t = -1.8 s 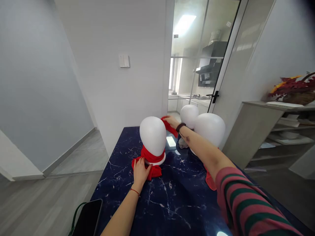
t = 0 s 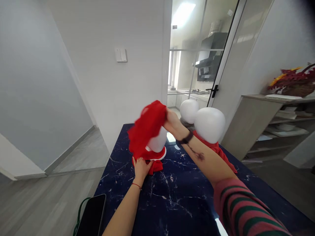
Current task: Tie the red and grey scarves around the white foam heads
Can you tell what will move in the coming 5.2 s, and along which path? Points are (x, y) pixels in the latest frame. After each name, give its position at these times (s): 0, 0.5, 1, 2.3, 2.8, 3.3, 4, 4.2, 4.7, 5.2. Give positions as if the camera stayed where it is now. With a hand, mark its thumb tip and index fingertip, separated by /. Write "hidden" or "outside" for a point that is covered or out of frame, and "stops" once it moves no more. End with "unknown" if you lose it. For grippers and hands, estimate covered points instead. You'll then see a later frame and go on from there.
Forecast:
white foam head: (157, 140) (157, 140) (157, 140) (155, 133) (137, 126) (124, 120) (125, 120) stops
bright red scarf: (147, 131) (172, 161) (172, 144) (189, 173) (181, 173) (147, 137) stops
left hand: (152, 160)/(147, 154) (146, 161)/(142, 152) (136, 148)/(136, 150) (158, 158)/(146, 146) unknown
right hand: (162, 108)/(157, 107) (175, 163)/(175, 154) (177, 133)/(175, 132) (186, 166)/(182, 153) (182, 172)/(171, 161) (152, 146)/(152, 133) (165, 171)/(160, 163) (165, 171)/(160, 164) (164, 169)/(161, 166) (203, 146)/(202, 146)

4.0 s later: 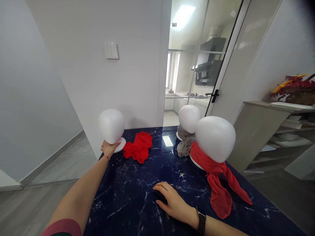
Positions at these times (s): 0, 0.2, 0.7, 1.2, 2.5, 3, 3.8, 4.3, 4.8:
left hand: (120, 143)/(107, 139) (123, 142)/(113, 138) (125, 159)/(120, 154) (151, 189)/(155, 191) (152, 188)/(155, 188) (124, 174)/(132, 168) (123, 175)/(131, 169) stops
right hand: (159, 202)/(152, 191) (159, 203)/(152, 192) (158, 200)/(154, 194) (210, 169)/(207, 167) (215, 163)/(220, 157) (218, 163)/(223, 159) stops

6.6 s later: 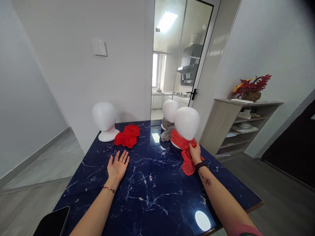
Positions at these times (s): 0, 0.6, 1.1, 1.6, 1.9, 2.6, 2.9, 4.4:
white foam head: (187, 125) (187, 125) (185, 125) (178, 125) (163, 129) (142, 139) stops
coral red scarf: (185, 149) (185, 149) (184, 149) (178, 150) (167, 155) (147, 169) (148, 171) (149, 169)
right hand: (189, 142)/(193, 141) (189, 142)/(193, 141) (189, 142)/(192, 140) (184, 143)/(185, 141) (173, 148)/(175, 144) (152, 163)/(155, 153) (151, 161)/(154, 155) (158, 155)/(160, 152)

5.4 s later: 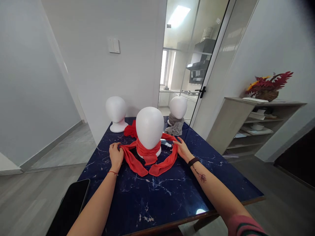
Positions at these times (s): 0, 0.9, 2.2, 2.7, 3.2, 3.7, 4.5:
coral red scarf: (149, 156) (149, 157) (149, 157) (149, 156) (149, 156) (149, 156) (162, 178)
left hand: (120, 148)/(122, 143) (135, 153)/(140, 149) (138, 152)/(141, 148) (139, 153)/(141, 148) (139, 153)/(141, 148) (141, 155)/(141, 148) unknown
right hand: (173, 142)/(177, 137) (173, 143)/(173, 142) (172, 143)/(171, 142) (172, 142)/(171, 142) (172, 142)/(171, 142) (172, 138)/(171, 138) (158, 139)/(155, 142)

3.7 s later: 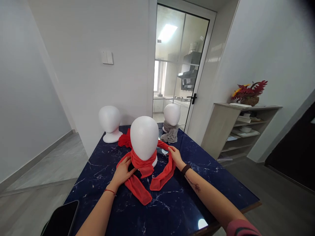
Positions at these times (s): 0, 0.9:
coral red scarf: (146, 168) (159, 194)
right hand: (168, 147)/(167, 147) (154, 150)/(151, 153)

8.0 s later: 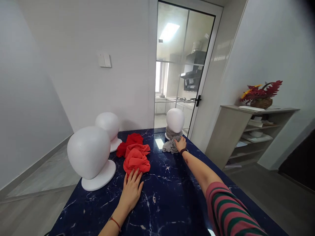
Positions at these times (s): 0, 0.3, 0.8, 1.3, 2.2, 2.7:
white foam head: (175, 122) (175, 122) (175, 124) (176, 148) (160, 158) (160, 158)
grey scarf: (172, 142) (171, 142) (171, 143) (168, 179) (164, 206) (164, 205)
left hand: (141, 182)/(143, 172) (138, 180)/(140, 170) (139, 179)/(140, 170) (141, 184)/(147, 173) (151, 194)/(156, 191) (144, 190)/(147, 191)
right hand: (176, 140)/(180, 137) (173, 139)/(176, 135) (176, 138)/(176, 137) (176, 172)/(176, 170) (175, 185)/(177, 184) (181, 182)/(182, 183)

